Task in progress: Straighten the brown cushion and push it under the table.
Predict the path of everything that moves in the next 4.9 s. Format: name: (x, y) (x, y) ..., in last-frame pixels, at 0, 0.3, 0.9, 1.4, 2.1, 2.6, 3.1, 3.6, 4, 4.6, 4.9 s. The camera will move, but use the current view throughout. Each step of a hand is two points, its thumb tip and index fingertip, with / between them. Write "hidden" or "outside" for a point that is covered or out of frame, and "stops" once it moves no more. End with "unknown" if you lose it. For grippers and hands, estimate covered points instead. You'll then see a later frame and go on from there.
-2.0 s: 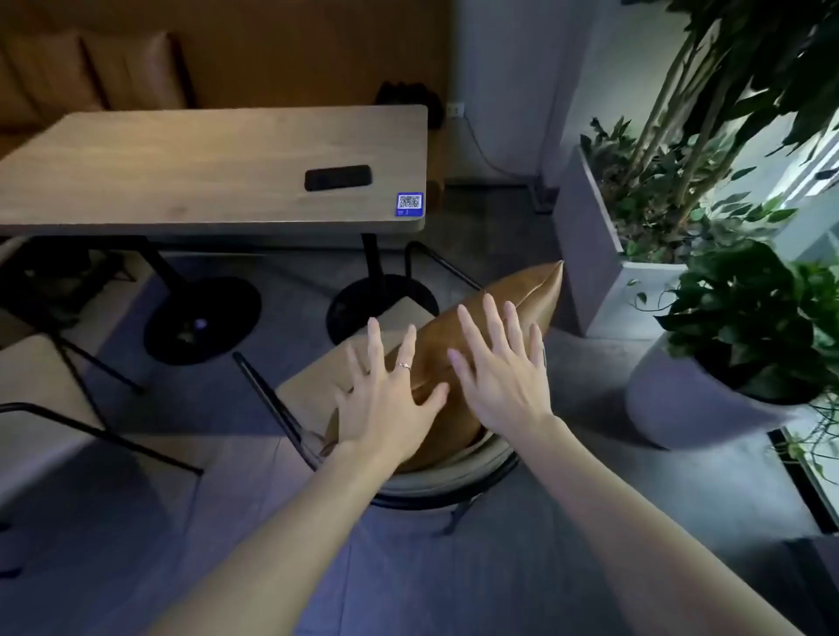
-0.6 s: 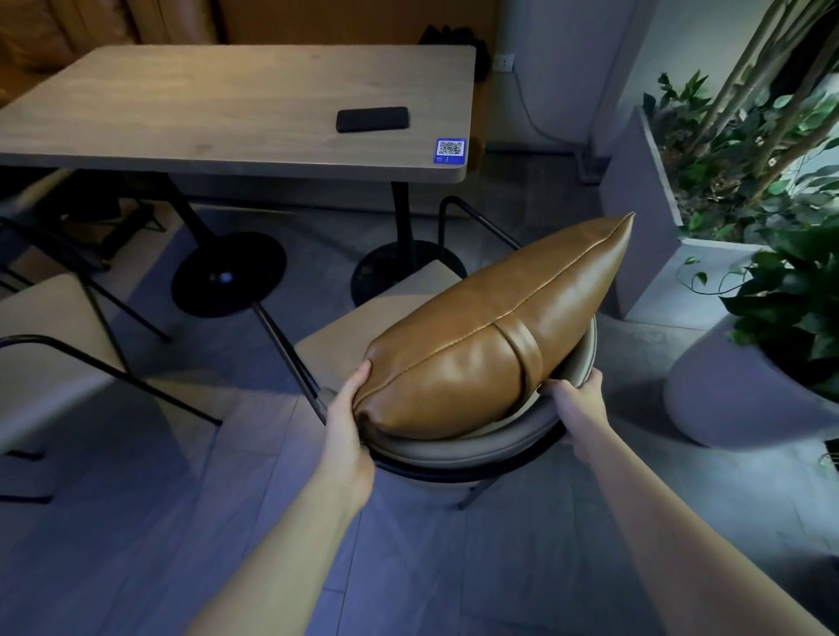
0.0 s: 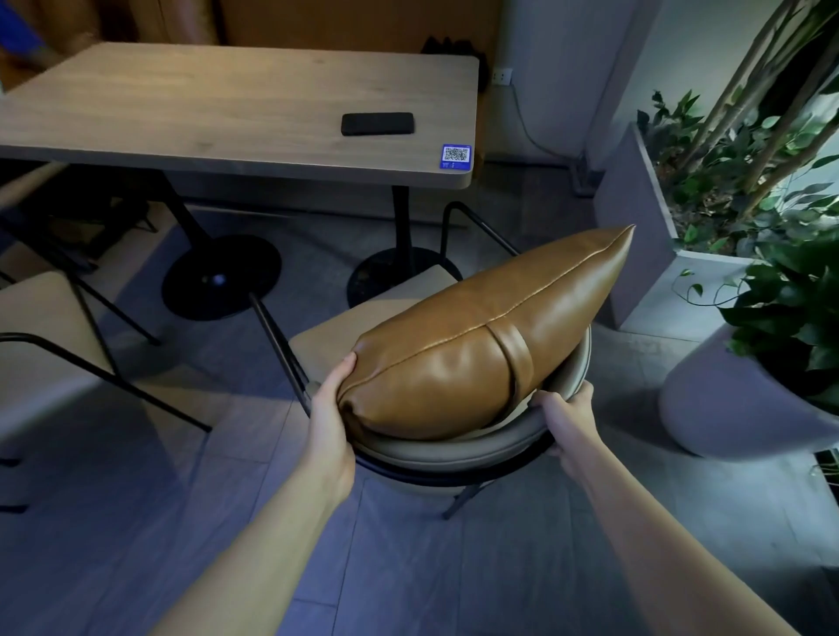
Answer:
brown leather cushion: (480, 341) (445, 333) (428, 328) (421, 320) (368, 285) (353, 265) (350, 263) (330, 250) (336, 250) (311, 254) (297, 266)
beige chair with black metal frame: (430, 443) (401, 429) (380, 417) (383, 404) (343, 361) (332, 346) (339, 349) (324, 335) (326, 333) (323, 341) (310, 358)
left hand: (359, 353)/(379, 356) (319, 334)/(340, 335) (297, 322)/(319, 327) (293, 297)/(313, 301) (245, 238)/(262, 247) (222, 252)/(251, 248) (298, 324)/(232, 290) (276, 305)/(221, 270) (294, 235)/(245, 150) (369, 285)/(371, 206) (361, 300)/(361, 221)
right hand: (531, 404)/(552, 388) (497, 400)/(526, 389) (478, 396)/(505, 390) (459, 383)/(501, 382) (397, 356)/(451, 368) (374, 337)/(424, 350) (377, 327)/(440, 339) (351, 312)/(424, 334) (348, 312)/(423, 331) (360, 320)/(425, 342) (351, 343)/(422, 361)

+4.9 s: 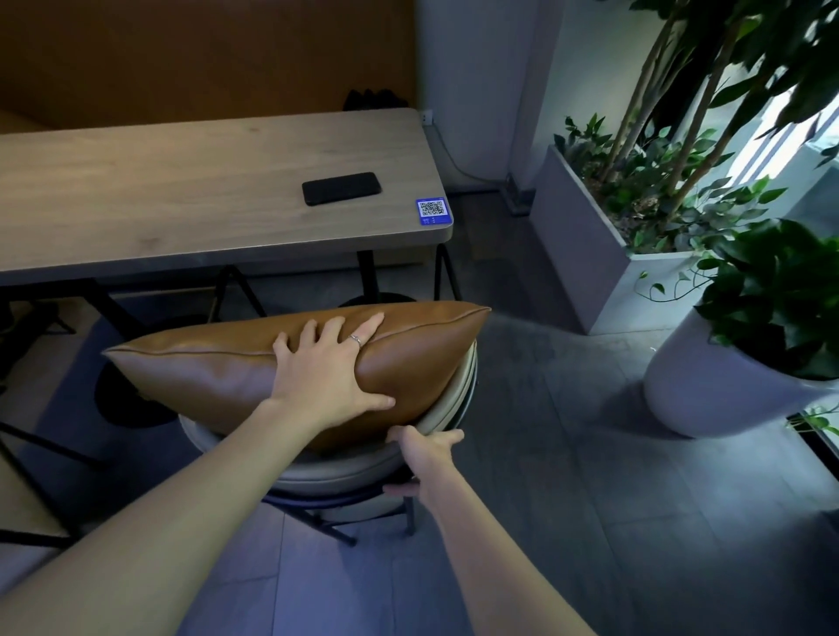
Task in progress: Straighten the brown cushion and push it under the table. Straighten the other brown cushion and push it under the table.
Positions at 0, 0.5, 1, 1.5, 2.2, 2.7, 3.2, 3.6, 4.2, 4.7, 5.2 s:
brown leather cushion: (308, 367) (294, 355) (295, 361) (293, 365) (310, 364) (321, 359) stops
beige chair with black metal frame: (341, 466) (325, 460) (327, 461) (331, 466) (350, 454) (352, 397) stops
left hand: (399, 393)/(375, 306) (387, 377)/(368, 293) (395, 383)/(367, 297) (401, 384)/(372, 299) (373, 385)/(365, 308) (163, 249)/(145, 243) unknown
right hand: (388, 439)/(459, 433) (376, 425)/(439, 422) (409, 402)/(461, 386) (419, 401)/(460, 370) (434, 386)/(440, 385) (253, 243)/(323, 236) unknown

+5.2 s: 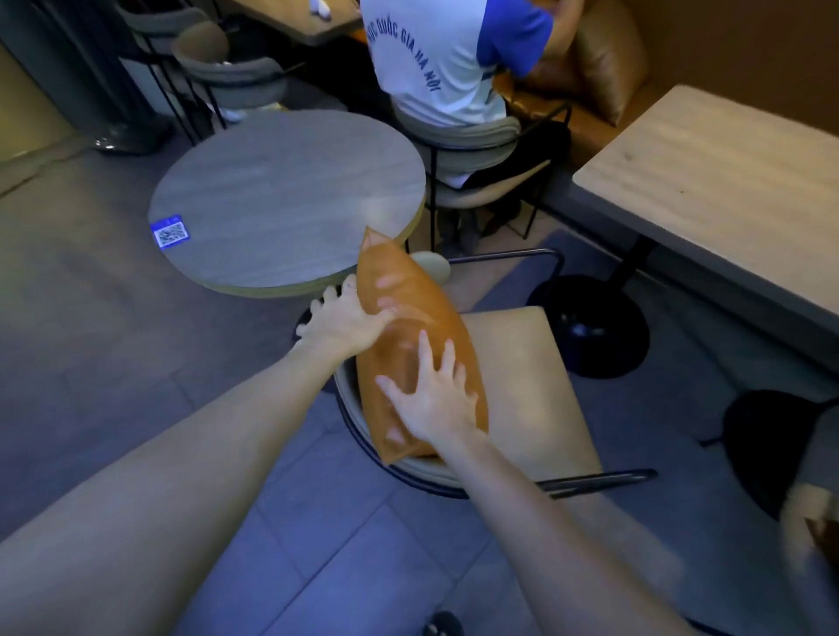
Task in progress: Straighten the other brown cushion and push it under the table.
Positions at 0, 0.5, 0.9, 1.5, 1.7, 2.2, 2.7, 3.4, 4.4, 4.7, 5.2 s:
brown leather cushion: (417, 348) (416, 369) (421, 367) (441, 344) (449, 351) (463, 362) (504, 350) (575, 338) (605, 354) (616, 366) (631, 377)
beige chair with black metal frame: (485, 400) (488, 410) (479, 419) (449, 420) (446, 420) (434, 419) (474, 414) (530, 396) (546, 403) (554, 410) (569, 424)
left hand: (399, 303)/(349, 273) (407, 294)/(355, 294) (406, 297)/(353, 293) (406, 303)/(364, 293) (405, 300)/(371, 297) (407, 300)/(365, 295) (462, 295)/(422, 299) (517, 277)/(483, 281) (532, 296)/(492, 294) (536, 299)/(493, 298) (546, 300)/(500, 301)
right hand: (378, 373)/(426, 328) (361, 364)/(406, 319) (363, 361)/(404, 325) (402, 443)/(432, 425) (390, 474)/(429, 494) (376, 407)/(422, 467) (458, 398)/(511, 441) (556, 380)/(586, 405) (532, 374)/(586, 423) (537, 378)/(587, 421) (548, 385)/(590, 420)

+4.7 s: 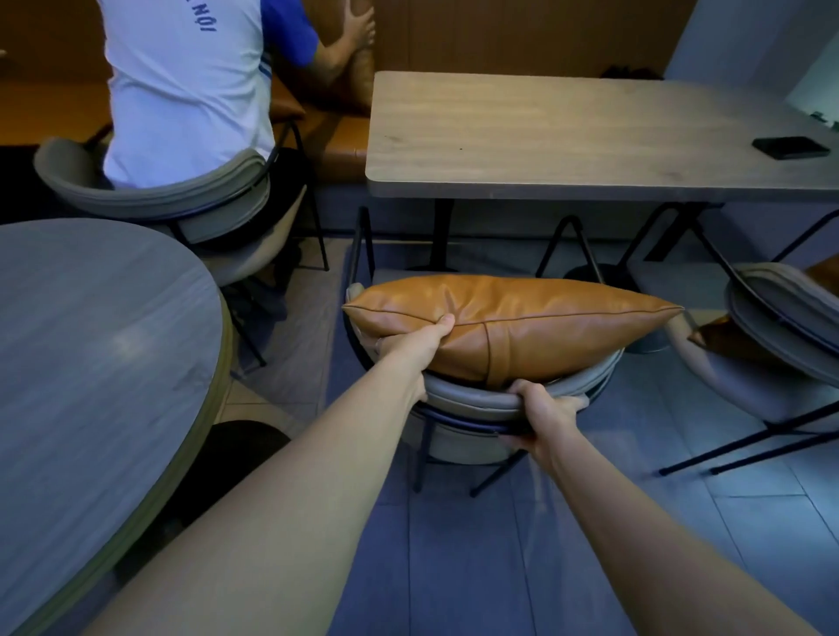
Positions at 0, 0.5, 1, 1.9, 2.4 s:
brown leather cushion: (509, 325) (517, 322) (530, 319) stops
beige chair with black metal frame: (478, 400) (487, 398) (493, 394) stops
left hand: (456, 311)/(393, 342) (467, 305)/(402, 340) (477, 304)/(402, 341) stops
right hand: (507, 391)/(568, 393) (517, 388)/(567, 389) (525, 382)/(571, 385) stops

